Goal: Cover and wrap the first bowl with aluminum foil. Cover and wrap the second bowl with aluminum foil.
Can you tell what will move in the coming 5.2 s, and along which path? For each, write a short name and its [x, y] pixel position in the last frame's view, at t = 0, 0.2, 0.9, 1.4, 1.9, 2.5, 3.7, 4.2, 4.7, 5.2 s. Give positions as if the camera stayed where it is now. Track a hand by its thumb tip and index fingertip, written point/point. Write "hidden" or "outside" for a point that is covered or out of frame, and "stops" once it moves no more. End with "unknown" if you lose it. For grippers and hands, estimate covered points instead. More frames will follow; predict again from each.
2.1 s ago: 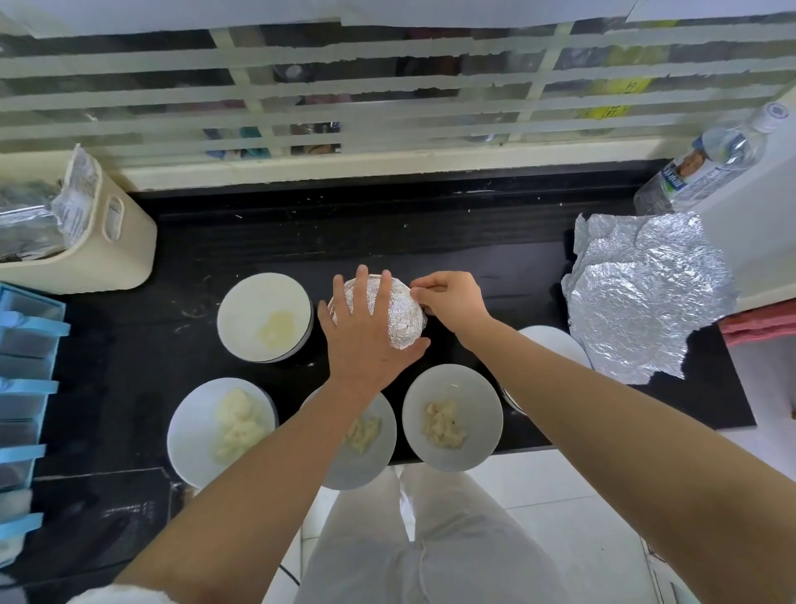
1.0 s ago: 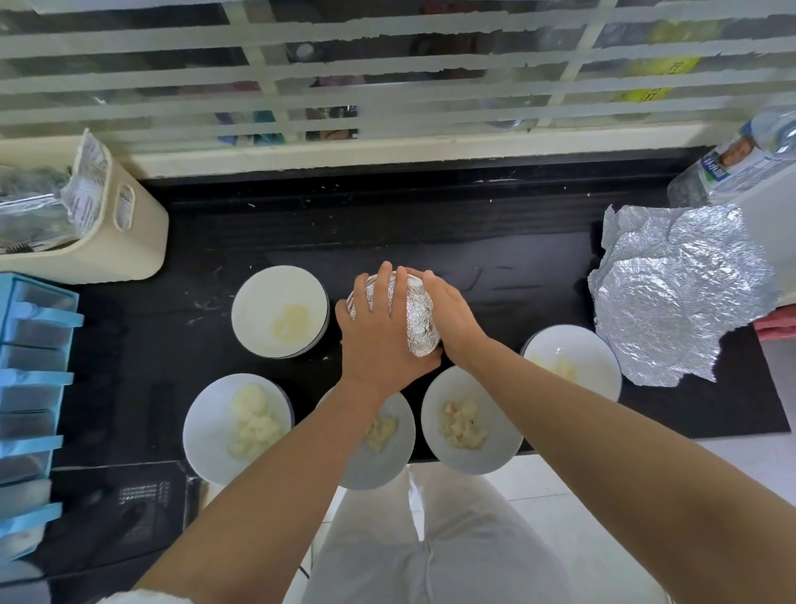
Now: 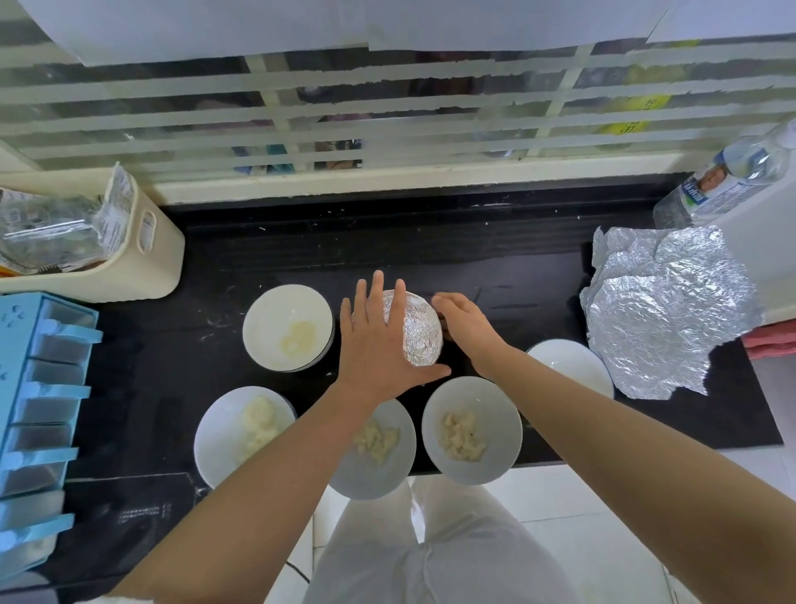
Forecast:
foil-covered bowl: [400, 330] [401, 331] [396, 313] [395, 312] [398, 312] [398, 312] [393, 308] stops
left hand: [451, 367]/[396, 283] [433, 373]/[387, 280] [428, 352]/[360, 278] [421, 356]/[356, 291] [432, 345]/[387, 286] [427, 351]/[387, 288] [425, 344]/[383, 285] [422, 345]/[382, 284] [425, 356]/[385, 277] [502, 329]/[514, 322]
right hand: [432, 299]/[431, 297] [425, 314]/[428, 317] [434, 277]/[437, 278] [441, 326]/[442, 307] [442, 330]/[440, 314] [443, 324]/[437, 317] [433, 305]/[434, 308] [431, 304]/[433, 306] [444, 289]/[437, 302] [573, 313]/[558, 307]

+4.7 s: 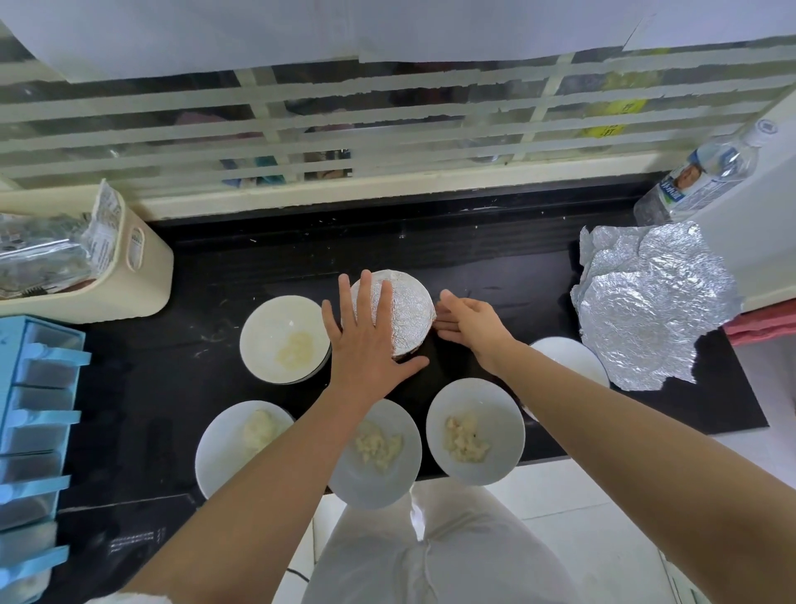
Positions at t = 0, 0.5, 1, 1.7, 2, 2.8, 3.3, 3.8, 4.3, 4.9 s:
aluminum foil sheet: [637, 321] [637, 321] [639, 317] [650, 316] [655, 318] [660, 317] [690, 287] [446, 398] [319, 433] [241, 320]
left hand: [425, 360]/[382, 284] [501, 330]/[512, 322] [587, 313]/[582, 314] [609, 306]/[582, 296] [610, 323]/[593, 332] [650, 311]/[649, 320] [593, 271]/[583, 289] [409, 374]/[388, 391] [266, 402]/[267, 411] [214, 337]/[210, 337]
right hand: [440, 293]/[433, 306] [567, 310]/[552, 305] [627, 369]/[610, 346] [642, 359]/[620, 353] [643, 362]/[621, 352] [633, 358]/[659, 317] [704, 296]/[694, 295] [485, 378]/[484, 380] [364, 411]/[369, 413] [337, 328]/[333, 288]

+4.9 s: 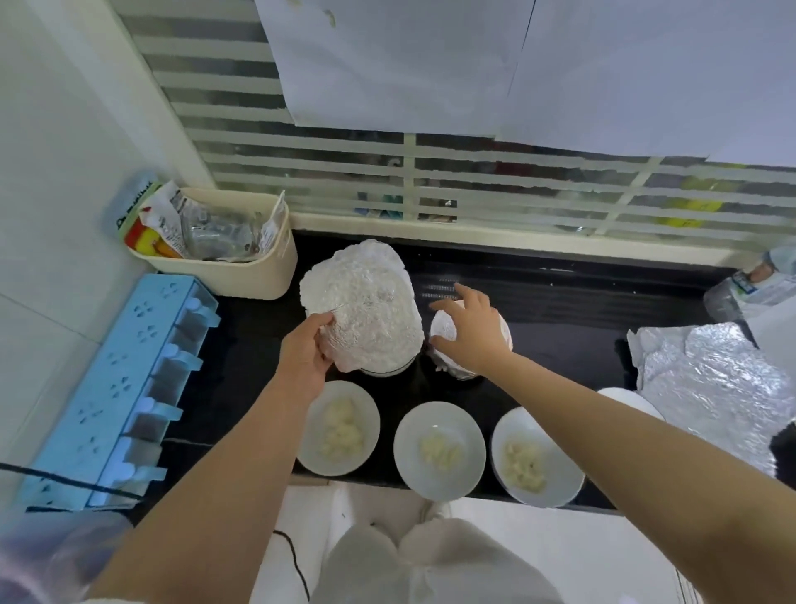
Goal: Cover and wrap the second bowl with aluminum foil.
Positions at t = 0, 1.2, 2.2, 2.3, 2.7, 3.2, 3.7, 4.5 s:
foil-covered bowl: [470, 340] [517, 337] stops
aluminum foil sheet: [363, 308] [379, 338] [382, 342] [381, 342] [380, 344] [385, 340] [389, 328] [392, 326]
white bowl with chopped garlic: [381, 349] [381, 349] [381, 349] [381, 349] [381, 349] [381, 349] [381, 349] [390, 333]
left hand: [336, 318]/[336, 316] [356, 325]/[349, 324] [390, 346]/[364, 304] [396, 348]/[361, 305] [351, 302]/[321, 316] [335, 293]/[332, 321] [385, 317]/[359, 284] [387, 363]/[369, 288]
right hand: [430, 335]/[432, 303] [428, 309]/[429, 279] [407, 337]/[412, 300] [400, 340]/[401, 301] [407, 319]/[430, 287] [415, 323]/[443, 326] [415, 315]/[424, 278] [404, 354]/[407, 303]

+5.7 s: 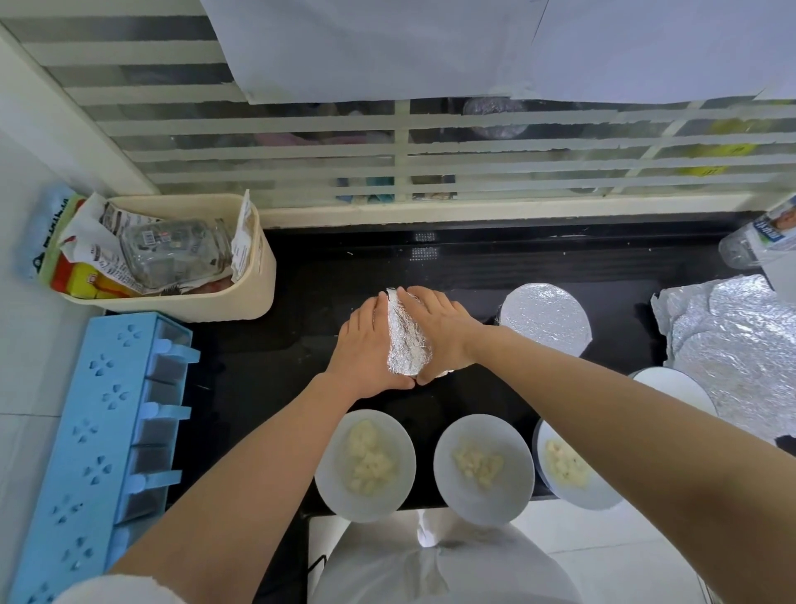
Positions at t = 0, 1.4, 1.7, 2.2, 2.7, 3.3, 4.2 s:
aluminum foil sheet: [405, 334] [423, 344] [418, 343] [420, 343] [415, 343] [407, 346] [415, 350]
white bowl with chopped garlic: [404, 339] [423, 346] [418, 346] [418, 346] [415, 346] [407, 349] [416, 353]
left hand: [420, 378]/[381, 289] [427, 385]/[407, 291] [428, 385]/[408, 293] [427, 388]/[407, 291] [430, 386]/[405, 291] [425, 395]/[386, 293] [387, 316]/[388, 309]
right hand: [414, 380]/[400, 287] [425, 338]/[431, 286] [424, 337]/[435, 302] [441, 325]/[439, 303] [419, 318]/[418, 292] stops

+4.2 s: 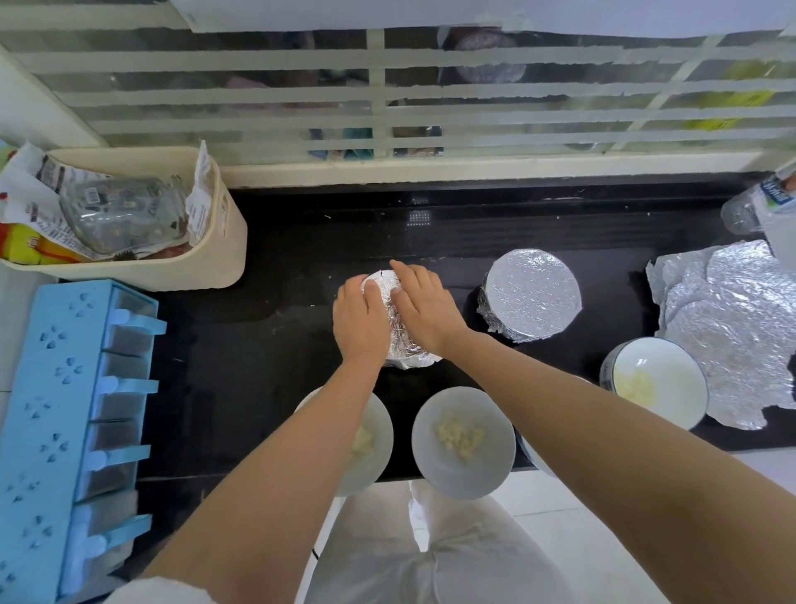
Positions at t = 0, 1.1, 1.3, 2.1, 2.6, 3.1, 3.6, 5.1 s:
left hand: [365, 284]/[367, 277] [429, 359]/[399, 259] [429, 355]/[394, 261] [447, 340]/[409, 263] [435, 343]/[405, 271] [434, 342]/[405, 270] [434, 342]/[406, 271] [432, 359]/[416, 274]
right hand: [399, 286]/[396, 262] [414, 365]/[408, 255] [407, 364]/[406, 253] [437, 362]/[443, 271] [441, 323]/[439, 300] [448, 319]/[450, 305] [448, 320]/[451, 321] [452, 325]/[449, 319]

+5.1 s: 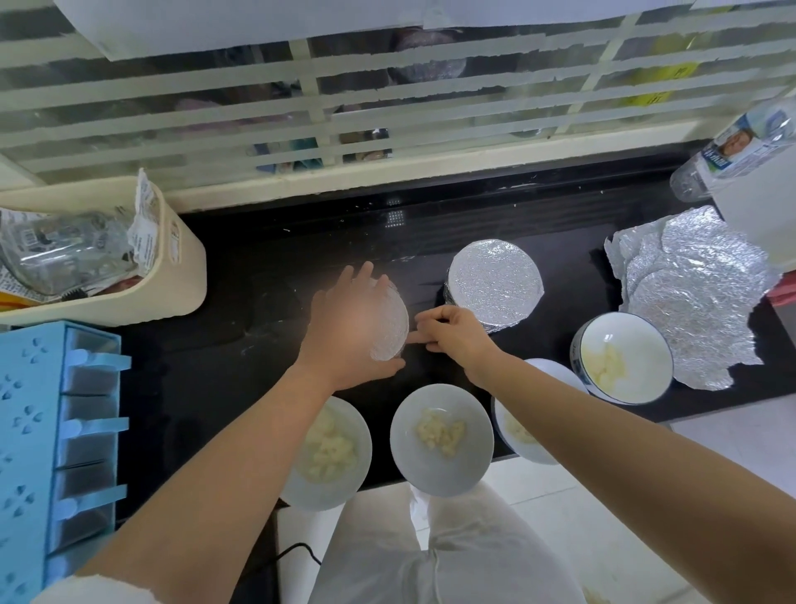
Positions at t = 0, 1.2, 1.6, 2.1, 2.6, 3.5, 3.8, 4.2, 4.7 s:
aluminum foil sheet: [363, 321] [350, 326] [350, 327] [350, 328] [350, 327] [345, 325] stops
white bowl with chopped garlic: [363, 324] [351, 328] [351, 330] [351, 330] [351, 330] [347, 328] [340, 331] stops
left hand: [404, 361]/[379, 277] [402, 343]/[348, 283] [400, 346]/[349, 283] [399, 348]/[349, 282] [400, 346]/[349, 282] [392, 357]/[361, 275] [391, 357]/[348, 270] [397, 344]/[336, 280] [391, 345]/[337, 283]
right hand: [420, 324]/[417, 319] [402, 338]/[392, 306] [403, 322]/[399, 316] [403, 318]/[402, 317] [405, 317]/[398, 318] [392, 328]/[396, 317] [407, 331]/[401, 321] [410, 329]/[402, 313] [392, 334]/[390, 324]

